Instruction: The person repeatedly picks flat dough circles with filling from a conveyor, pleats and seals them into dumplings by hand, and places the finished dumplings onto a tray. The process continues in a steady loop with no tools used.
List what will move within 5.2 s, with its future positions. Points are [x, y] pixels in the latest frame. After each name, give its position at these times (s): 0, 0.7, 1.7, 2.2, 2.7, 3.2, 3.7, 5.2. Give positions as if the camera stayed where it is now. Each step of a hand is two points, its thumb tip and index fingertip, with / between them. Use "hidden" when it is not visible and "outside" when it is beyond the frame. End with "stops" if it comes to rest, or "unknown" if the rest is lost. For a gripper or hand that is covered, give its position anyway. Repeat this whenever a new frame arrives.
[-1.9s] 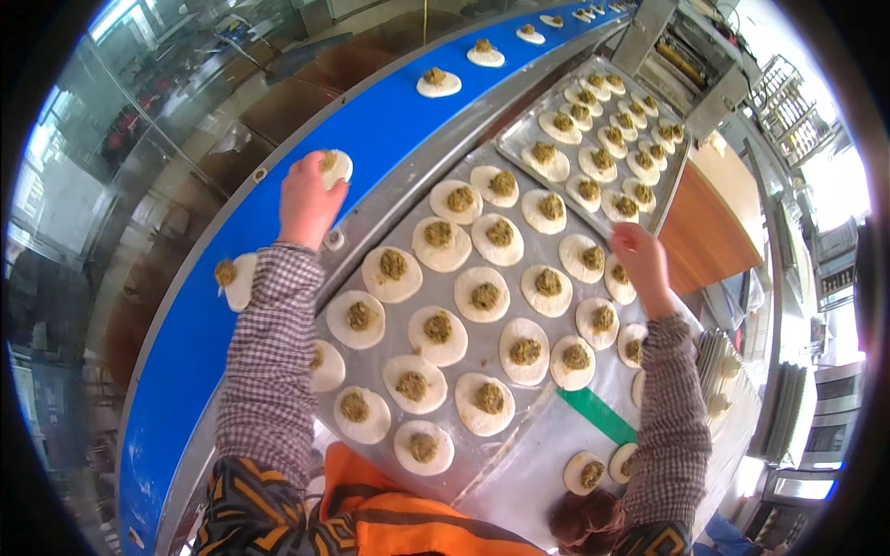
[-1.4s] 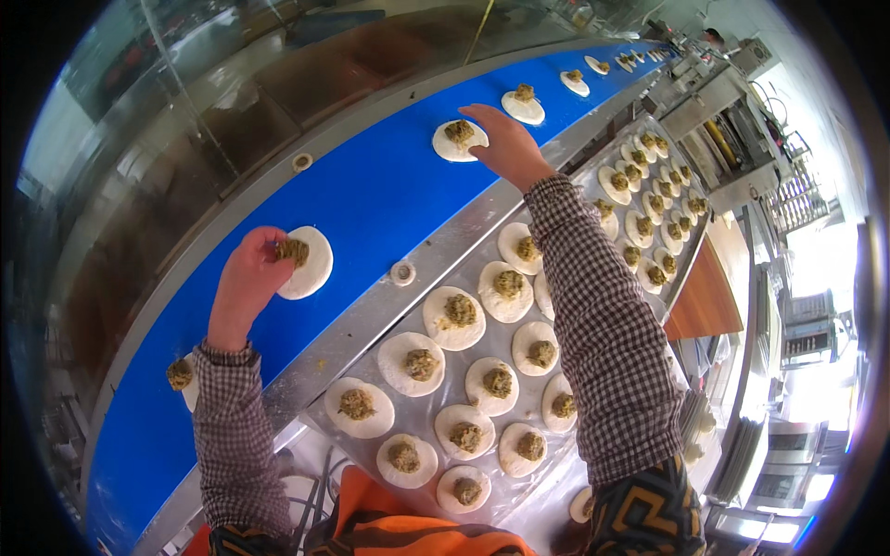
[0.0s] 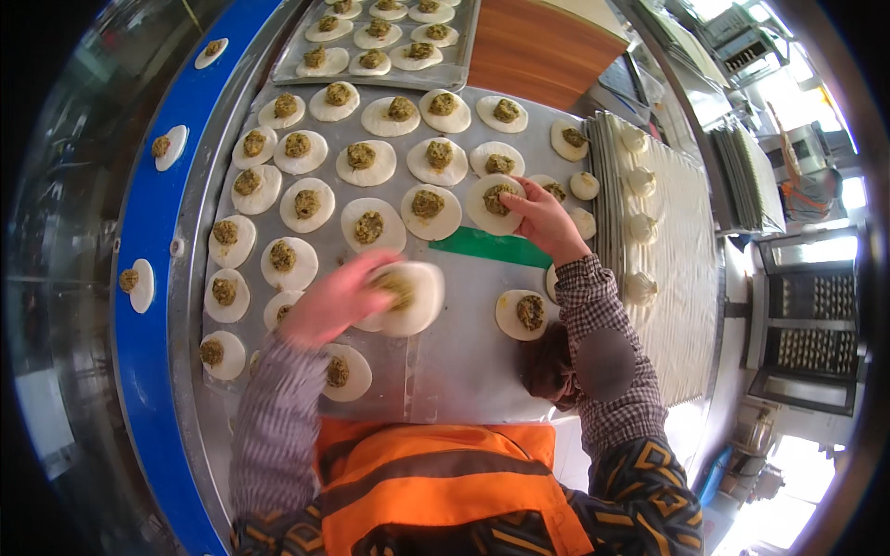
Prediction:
dough circle with filling: [406, 296] [429, 271] stops
dough circle with filling: [170, 146] [125, 275] [163, 442] [236, 419] [431, 352] hidden hidden [416, 340]
dough circle with filling: [210, 53] [210, 53] [137, 323] [362, 288] [492, 259] hidden hidden [482, 258]
dough circle with filling: hidden hidden hidden [151, 184] [151, 184] [123, 344] [145, 418] [399, 386]
dough circle with filling: hidden hidden hidden [183, 95] [183, 95] [183, 95] [123, 302] [464, 325]
left hand: [383, 304]/[399, 262] [145, 278]/[123, 266] [166, 456]/[159, 448] [232, 434]/[228, 400] [434, 341]/[438, 334] [143, 345]/[121, 338] [163, 439]/[150, 425] [288, 336]/[284, 325]
right hand: [504, 190]/[494, 181] [292, 148]/[280, 126] [143, 327]/[144, 316] [374, 285]/[376, 246] [503, 255]/[509, 228] [223, 209]/[206, 190] [150, 299]/[154, 276] [458, 300]/[454, 274]

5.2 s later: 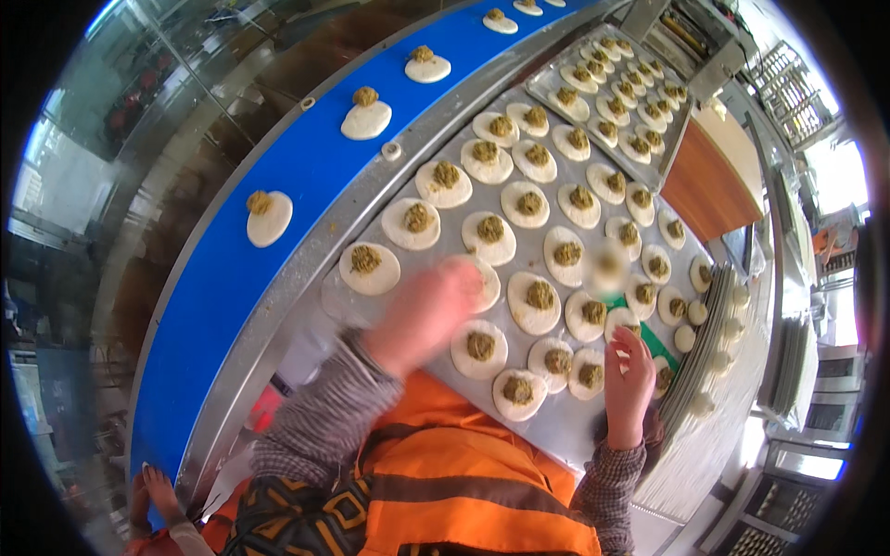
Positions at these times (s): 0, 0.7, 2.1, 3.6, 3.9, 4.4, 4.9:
dough circle with filling: [268, 218] [275, 210] [286, 224] [660, 233] stops
dough circle with filling: [366, 120] [338, 150] [699, 265] [675, 273] stops
dough circle with filling: hidden hidden hidden [533, 33] [533, 33] [533, 33] [358, 128]
left hand: [469, 298]/[470, 286] [262, 248]/[261, 232] [245, 210]/[263, 198] [653, 240]/[652, 224] [651, 235]/[648, 234] [448, 74]/[435, 56] [360, 119]/[353, 109]
right hand: [610, 348]/[618, 328] [331, 143]/[328, 130] [706, 257]/[698, 250] [703, 282]/[707, 263] [687, 279]/[687, 276] [663, 190]/[663, 173] [454, 64]/[442, 44]

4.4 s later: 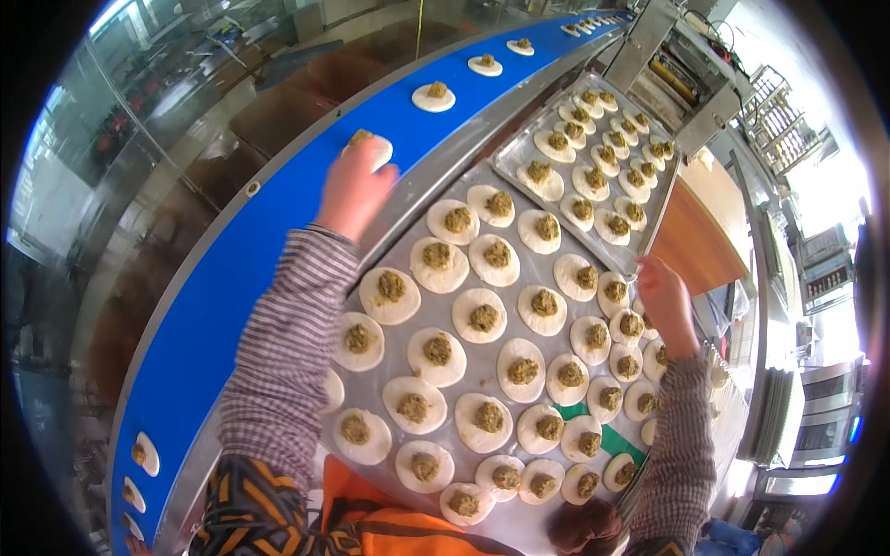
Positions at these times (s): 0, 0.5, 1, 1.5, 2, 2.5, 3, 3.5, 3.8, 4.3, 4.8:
dough circle with filling: [370, 150] [302, 225] [234, 309] [180, 372] [134, 420] [508, 542] [509, 524] stops
dough circle with filling: [432, 97] [432, 97] [305, 199] [231, 288] [186, 365] [549, 516] stops
dough circle with filling: hidden hidden hidden hidden hidden [527, 159] [527, 159] [378, 152] [332, 186] [255, 250] [196, 333]
dough circle with filling: hidden hidden hidden hidden hidden hidden [499, 103] [499, 103] [499, 103] [339, 182] [268, 259]
left hand: [392, 164]/[379, 141] [303, 214]/[297, 200] [222, 300]/[222, 276] [169, 367]/[170, 351] [144, 432]/[135, 408] [501, 552]/[515, 539] [508, 368]/[504, 362] [377, 157]/[368, 130] [326, 193]/[322, 177] [254, 275]/[255, 254] [203, 358]/[197, 333]
right hand: [639, 285]/[640, 264] [408, 141]/[395, 116] [306, 193]/[329, 203] [229, 282]/[243, 256] [174, 377]/[184, 354] [554, 521]/[559, 497] [596, 514]/[606, 502] [575, 450]/[579, 440] [541, 357]/[542, 342] [352, 180]/[344, 164] [260, 259]/[270, 247]

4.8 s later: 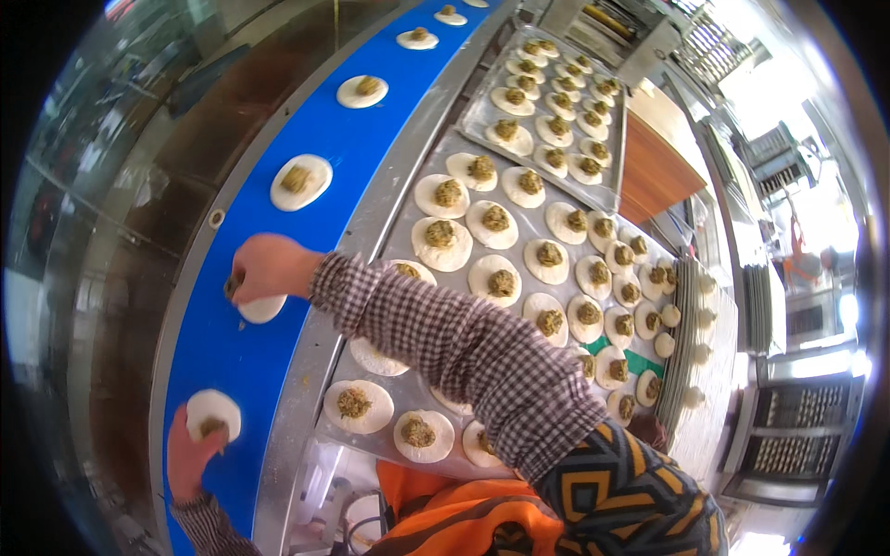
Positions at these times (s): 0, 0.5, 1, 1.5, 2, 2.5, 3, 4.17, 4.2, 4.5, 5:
dough circle with filling: [213, 416] [237, 503] [614, 467] [675, 446] hidden hidden hidden [693, 431] stops
dough circle with filling: [260, 299] [509, 400] [691, 438] [692, 462] hidden hidden hidden [694, 458] stops
dough piece with filling: hidden hidden hidden hidden [251, 329] [221, 399] [208, 475] [644, 450] [639, 450] [617, 441] [595, 448]
dough circle with filling: hidden hidden hidden hidden [339, 208] [263, 291] [237, 386] [668, 459] stops
left hand: [220, 432]/[200, 406] [229, 503]/[214, 485] [562, 465]/[574, 427] [672, 480]/[674, 469] [320, 289]/[287, 266] [225, 409]/[210, 392] [203, 486]/[190, 476] [639, 440]/[641, 426] [635, 442]/[637, 427] [616, 439]/[616, 418] [590, 450]/[594, 431]
right hand: [240, 300]/[244, 282] [209, 409]/[214, 401] [667, 428]/[675, 399] [693, 456]/[698, 448] [684, 390]/[686, 378] [269, 278]/[241, 258] [230, 399]/[238, 369] [692, 439]/[695, 432] [675, 445]/[675, 436] [629, 434]/[630, 436] [605, 445]/[611, 436]

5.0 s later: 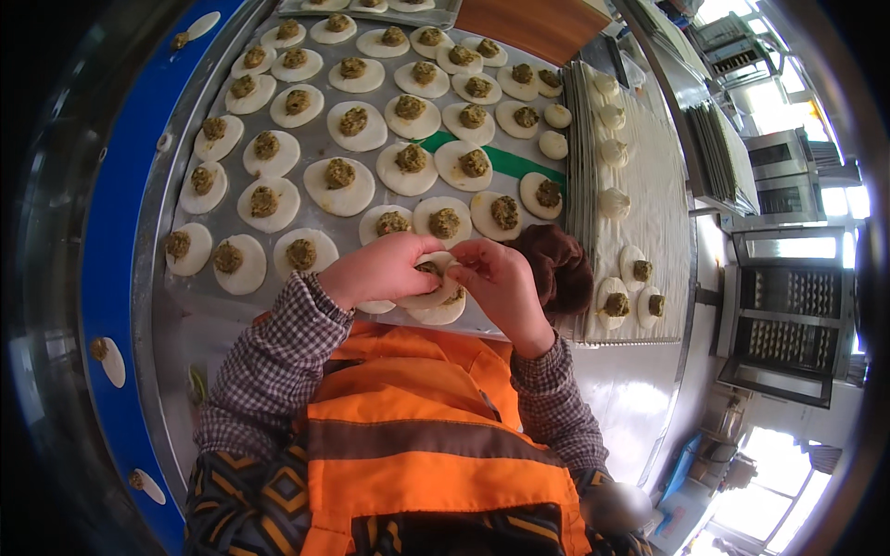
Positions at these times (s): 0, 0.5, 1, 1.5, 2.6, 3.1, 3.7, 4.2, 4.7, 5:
dough piece with filling: [432, 275] [408, 278] [411, 255] [417, 240] [417, 227] [394, 239] [385, 231] [391, 242] stops
left hand: [436, 283]/[445, 260] [417, 285]/[423, 257] [412, 262]/[420, 247] [421, 244]/[430, 222] [394, 194]/[423, 203] [374, 192]/[403, 233] [377, 217]/[392, 219] [381, 219]/[400, 226] [392, 233]/[407, 231] [378, 202]/[402, 236]
right hand: [452, 270]/[459, 257] [433, 269]/[438, 252] [434, 259]/[438, 251] [437, 250]/[444, 235] [430, 247]/[437, 235] [411, 252]/[419, 237] [408, 250]/[413, 232] [405, 260]/[414, 243] [406, 271]/[411, 245] [411, 273]/[418, 247]

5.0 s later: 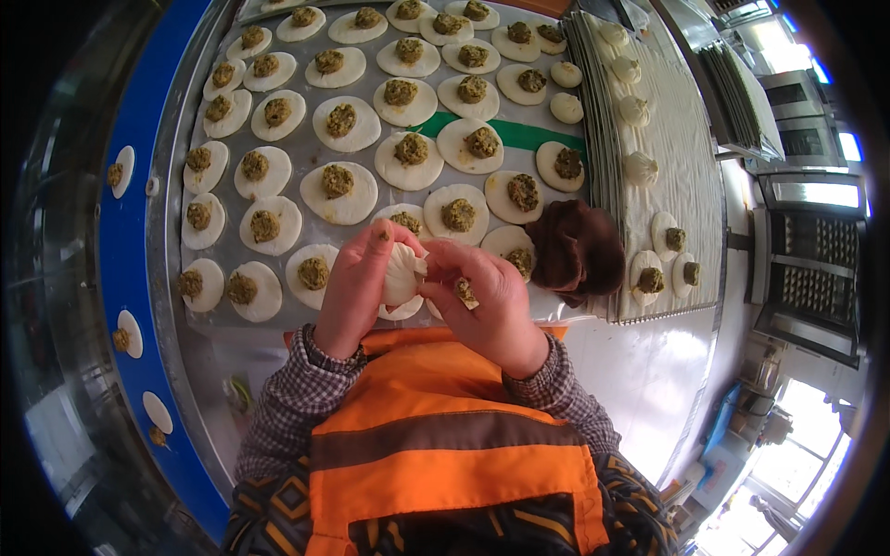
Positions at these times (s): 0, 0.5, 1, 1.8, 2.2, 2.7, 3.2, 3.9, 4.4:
dough piece with filling: [402, 272] [409, 303] [387, 251] [432, 273] [436, 288] [621, 216] [639, 55] [653, 55] [653, 55]
left hand: [377, 220]/[412, 245] [391, 224]/[443, 278] [349, 194]/[403, 226] [403, 202]/[451, 247] [402, 224]/[460, 258] [433, 194]/[492, 183] [373, 154]/[418, 178] [449, 225]/[443, 189] [471, 218]/[470, 182]
right hand: [426, 287]/[428, 262] [435, 313]/[426, 295] [476, 210]/[477, 196] [457, 275]/[456, 261] [458, 331]/[481, 281] [613, 242]/[643, 190] [633, 53]/[640, 45] [700, 182]/[699, 150] [563, 252]/[567, 226]

